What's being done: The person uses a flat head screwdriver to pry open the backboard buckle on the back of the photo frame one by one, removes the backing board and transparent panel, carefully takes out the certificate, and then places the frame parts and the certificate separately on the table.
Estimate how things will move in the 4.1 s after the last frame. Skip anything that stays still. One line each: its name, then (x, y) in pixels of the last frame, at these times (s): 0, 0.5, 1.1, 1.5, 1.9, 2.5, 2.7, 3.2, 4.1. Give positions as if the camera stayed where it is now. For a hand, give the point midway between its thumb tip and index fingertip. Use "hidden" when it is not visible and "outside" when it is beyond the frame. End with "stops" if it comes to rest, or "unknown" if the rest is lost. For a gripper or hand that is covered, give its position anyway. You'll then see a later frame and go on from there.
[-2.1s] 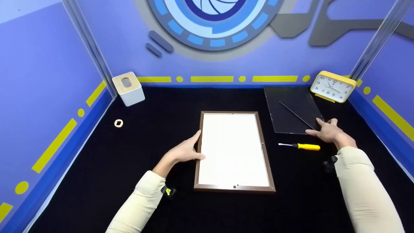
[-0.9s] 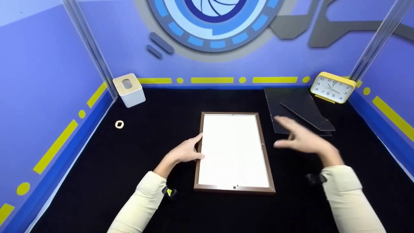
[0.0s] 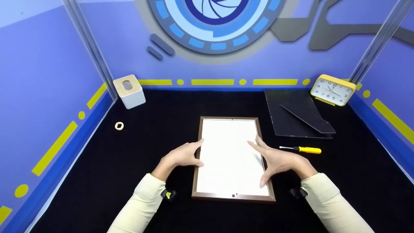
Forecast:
right hand: (256, 163) (256, 166) (254, 163) (256, 160) (257, 148) (257, 147) (260, 148) (261, 150) (257, 152)

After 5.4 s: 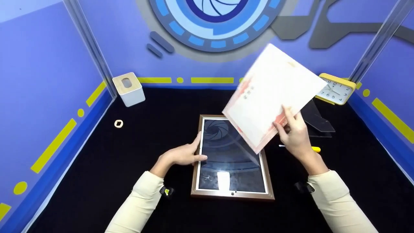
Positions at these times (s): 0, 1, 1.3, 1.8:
white paper certificate: (272, 97) (279, 120) (279, 126) (279, 89)
right hand: (280, 117) (294, 120) (300, 126) (285, 105)

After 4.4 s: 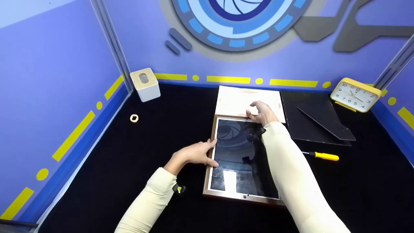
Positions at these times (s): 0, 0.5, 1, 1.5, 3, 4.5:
left hand: (220, 153) (220, 154) (220, 154) (220, 152) (222, 144) (223, 143)
right hand: (257, 109) (260, 104) (274, 143) (273, 163) stops

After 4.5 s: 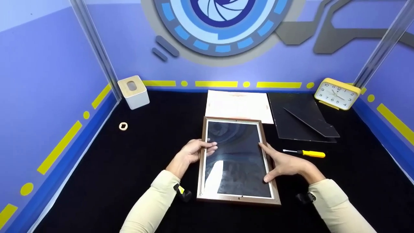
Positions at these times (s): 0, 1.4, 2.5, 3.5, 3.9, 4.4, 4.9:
transparent panel: (236, 159) (235, 157) (238, 156) (242, 152) (240, 145) (205, 115) (179, 113)
left hand: (213, 146) (213, 145) (208, 141) (208, 142) (208, 142) (212, 156) (211, 160)
right hand: (264, 162) (263, 151) (262, 151) (267, 146) (264, 138) (232, 117) (203, 116)

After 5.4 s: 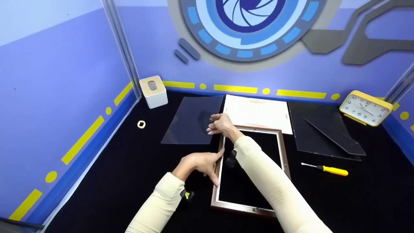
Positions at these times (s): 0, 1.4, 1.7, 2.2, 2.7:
right hand: (213, 124) (205, 138) (202, 142) (201, 137) (228, 139)

